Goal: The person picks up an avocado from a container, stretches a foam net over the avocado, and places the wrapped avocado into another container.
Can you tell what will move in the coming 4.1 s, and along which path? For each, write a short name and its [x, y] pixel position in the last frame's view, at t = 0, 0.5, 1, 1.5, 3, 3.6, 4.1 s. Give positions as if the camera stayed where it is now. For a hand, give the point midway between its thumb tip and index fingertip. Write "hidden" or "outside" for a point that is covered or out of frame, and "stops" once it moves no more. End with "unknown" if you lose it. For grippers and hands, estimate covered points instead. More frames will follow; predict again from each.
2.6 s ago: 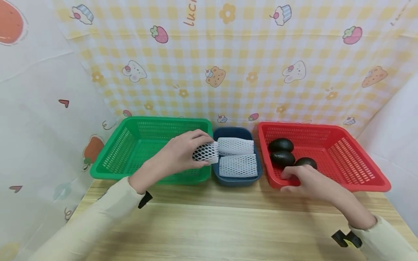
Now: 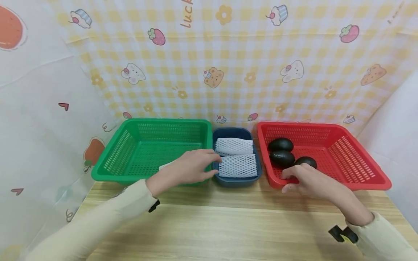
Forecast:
left hand: [217, 169] [233, 183] stops
right hand: [279, 191] [280, 191] [279, 191] [280, 192] [308, 159] [302, 162] [300, 167]

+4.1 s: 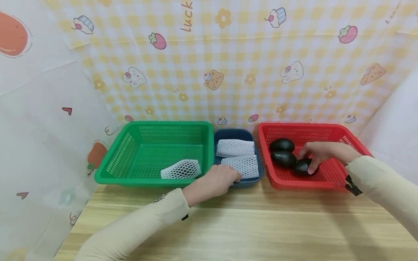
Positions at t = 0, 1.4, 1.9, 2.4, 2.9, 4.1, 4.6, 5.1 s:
dark avocado: [305, 167] [313, 148] [296, 152] [275, 162] [262, 179] [249, 205] stops
right hand: [301, 168] [310, 149] [293, 155] [273, 165] [259, 182] [246, 208] stops

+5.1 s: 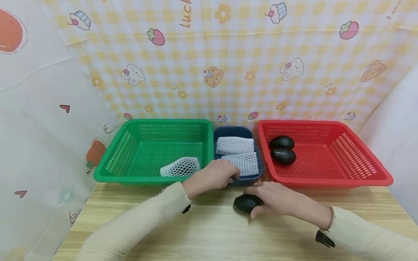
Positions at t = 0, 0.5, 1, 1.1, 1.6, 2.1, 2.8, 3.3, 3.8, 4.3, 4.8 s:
white foam net sleeve: [240, 164] [240, 164] [240, 164] [240, 164] [240, 165] [240, 165] [242, 164] [246, 162] [246, 159] [226, 157] [212, 158]
left hand: [233, 182] [239, 176] [242, 169] [242, 169] [244, 166] [243, 165] [245, 161] [248, 159] [245, 157] [224, 153] [210, 152]

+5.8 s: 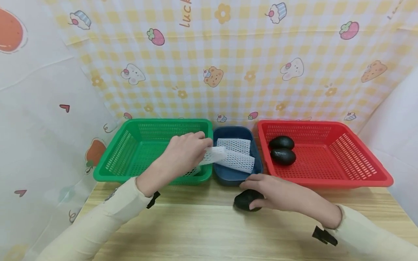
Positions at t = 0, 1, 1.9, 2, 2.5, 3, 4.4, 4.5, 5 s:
white foam net sleeve: [208, 155] [228, 159] [237, 152] [235, 153] [229, 154] [225, 155] [222, 153] stops
left hand: [207, 150] [224, 153] [206, 144] [206, 143] [203, 144] [199, 140] [197, 143] stops
right hand: [244, 200] [242, 172] [253, 155] [251, 156] [246, 162] [244, 174] [247, 175] [244, 186] [244, 206]

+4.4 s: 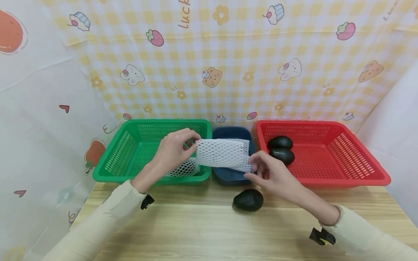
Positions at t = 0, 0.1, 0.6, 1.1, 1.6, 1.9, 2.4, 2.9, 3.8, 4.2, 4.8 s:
dark avocado: [248, 200] [248, 200] [248, 201] [248, 201] [247, 201] [247, 202] [249, 191] [256, 175] [260, 153] [250, 154] [246, 157]
left hand: [196, 143] [196, 143] [196, 145] [197, 147] [197, 147] [197, 147] [197, 148] [196, 148] [198, 148] [200, 148] [203, 149]
right hand: [245, 174] [243, 185] [243, 205] [244, 206] [244, 205] [244, 205] [246, 195] [252, 179] [256, 158] [248, 157] [242, 157]

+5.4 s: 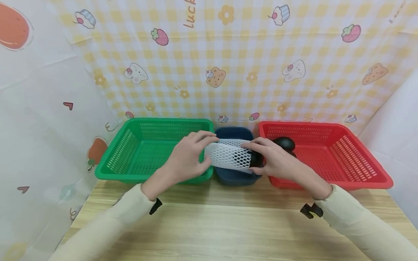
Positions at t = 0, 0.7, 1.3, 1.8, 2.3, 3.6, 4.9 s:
dark avocado: [249, 158] [244, 158] [241, 162] [239, 160] [237, 159] [233, 160] [228, 164]
left hand: [212, 148] [235, 157] [233, 161] [232, 160] [233, 160] [233, 161] [234, 164]

